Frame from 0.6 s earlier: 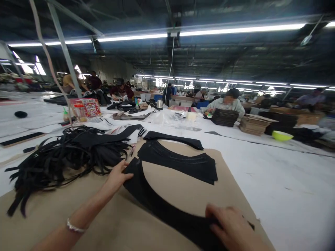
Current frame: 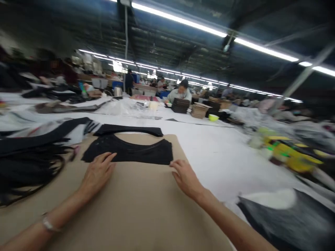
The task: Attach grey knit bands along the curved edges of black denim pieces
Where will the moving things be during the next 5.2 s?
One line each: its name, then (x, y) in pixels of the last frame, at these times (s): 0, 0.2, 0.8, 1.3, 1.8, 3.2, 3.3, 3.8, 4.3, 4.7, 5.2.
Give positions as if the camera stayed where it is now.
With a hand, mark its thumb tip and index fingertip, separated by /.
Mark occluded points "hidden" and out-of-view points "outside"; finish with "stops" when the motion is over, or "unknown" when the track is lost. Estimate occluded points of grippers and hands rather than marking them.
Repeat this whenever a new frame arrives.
left hand: (112, 164)/(115, 156) (132, 179)/(135, 171) (263, 239)/(283, 238) (275, 246)/outside outside (296, 245)/outside (297, 245)/outside (298, 245)/(302, 249) (295, 246)/(298, 248) (302, 250)/(302, 246) (303, 241)/(306, 249)
right hand: (176, 171)/(171, 167) (234, 221)/(225, 211) outside outside outside outside outside outside outside outside outside

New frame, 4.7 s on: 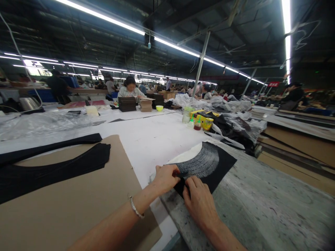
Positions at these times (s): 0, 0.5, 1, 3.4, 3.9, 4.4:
curved black denim piece with grey edge: (182, 185) (183, 186) (190, 191) hidden hidden hidden
left hand: (178, 179)/(181, 176) (179, 174)/(181, 177) (173, 169)/(175, 173) unknown
right hand: (188, 187)/(185, 189) (190, 188)/(186, 189) (207, 195)/(205, 198) unknown

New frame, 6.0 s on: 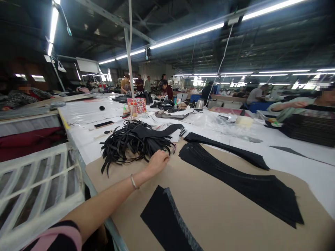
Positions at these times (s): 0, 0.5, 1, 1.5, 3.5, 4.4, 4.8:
narrow black fabric band: hidden (174, 148) (178, 203) (199, 216) outside outside outside
left hand: (168, 159)/(170, 161) (177, 150)/(176, 150) (182, 205)/(178, 201) (192, 222)/(197, 221) outside outside outside

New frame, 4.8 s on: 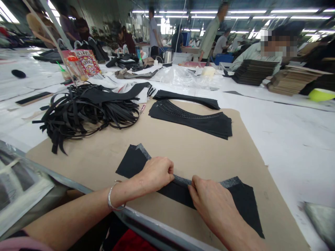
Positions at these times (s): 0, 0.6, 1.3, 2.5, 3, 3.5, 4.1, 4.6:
left hand: (170, 176)/(171, 178) (170, 176)/(170, 178) (170, 175)/(170, 177) (169, 175)/(170, 172) (181, 194)/(190, 192) (177, 193)/(195, 190) (176, 194)/(197, 191) (177, 196)/(198, 191)
right hand: (195, 184)/(194, 191) (194, 182)/(194, 189) (195, 182)/(195, 191) (193, 185)/(195, 186) (198, 186)/(204, 188) (221, 187)/(225, 196) (218, 186)/(223, 194) (238, 188)/(240, 190)

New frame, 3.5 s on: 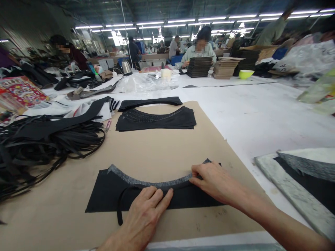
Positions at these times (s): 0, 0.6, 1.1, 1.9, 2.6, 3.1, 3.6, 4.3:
narrow black fabric band: (159, 189) (159, 189) (160, 189) (159, 188) (160, 188) (159, 188) (171, 189) (160, 190)
left hand: (158, 202)/(173, 190) (158, 202)/(176, 189) (159, 204)/(176, 189) (169, 206)/(177, 190) (171, 204)/(177, 189) (171, 204)/(176, 190) (171, 210)/(175, 189) (133, 181)/(132, 183)
right hand: (194, 176)/(198, 183) (191, 176)/(198, 181) (208, 170)/(210, 171) (208, 167)/(212, 171) (210, 165)/(213, 169) (210, 167)/(213, 169) (205, 164)/(211, 167) (174, 194)/(156, 189)

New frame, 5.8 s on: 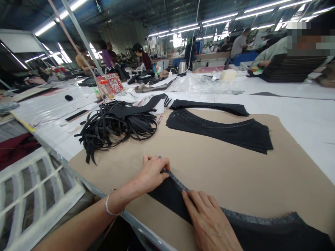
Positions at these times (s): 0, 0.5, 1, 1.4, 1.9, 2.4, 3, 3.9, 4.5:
narrow black fabric band: (207, 208) (205, 206) (204, 206) (205, 206) (206, 206) (205, 206) (198, 203) (195, 201) (194, 200)
left hand: (169, 175)/(170, 173) (168, 172)/(168, 169) (165, 171)/(167, 172) (164, 172)/(164, 172) (164, 170)/(164, 170) (165, 170)/(165, 168) (161, 165)/(163, 165) (159, 163)/(162, 161) (154, 166)/(163, 165)
right hand: (197, 216)/(183, 192) (196, 214)/(183, 192) (195, 212)/(183, 192) (196, 212)/(184, 192) (195, 211)/(184, 191) (194, 209)/(183, 192) (175, 193)/(167, 175) stops

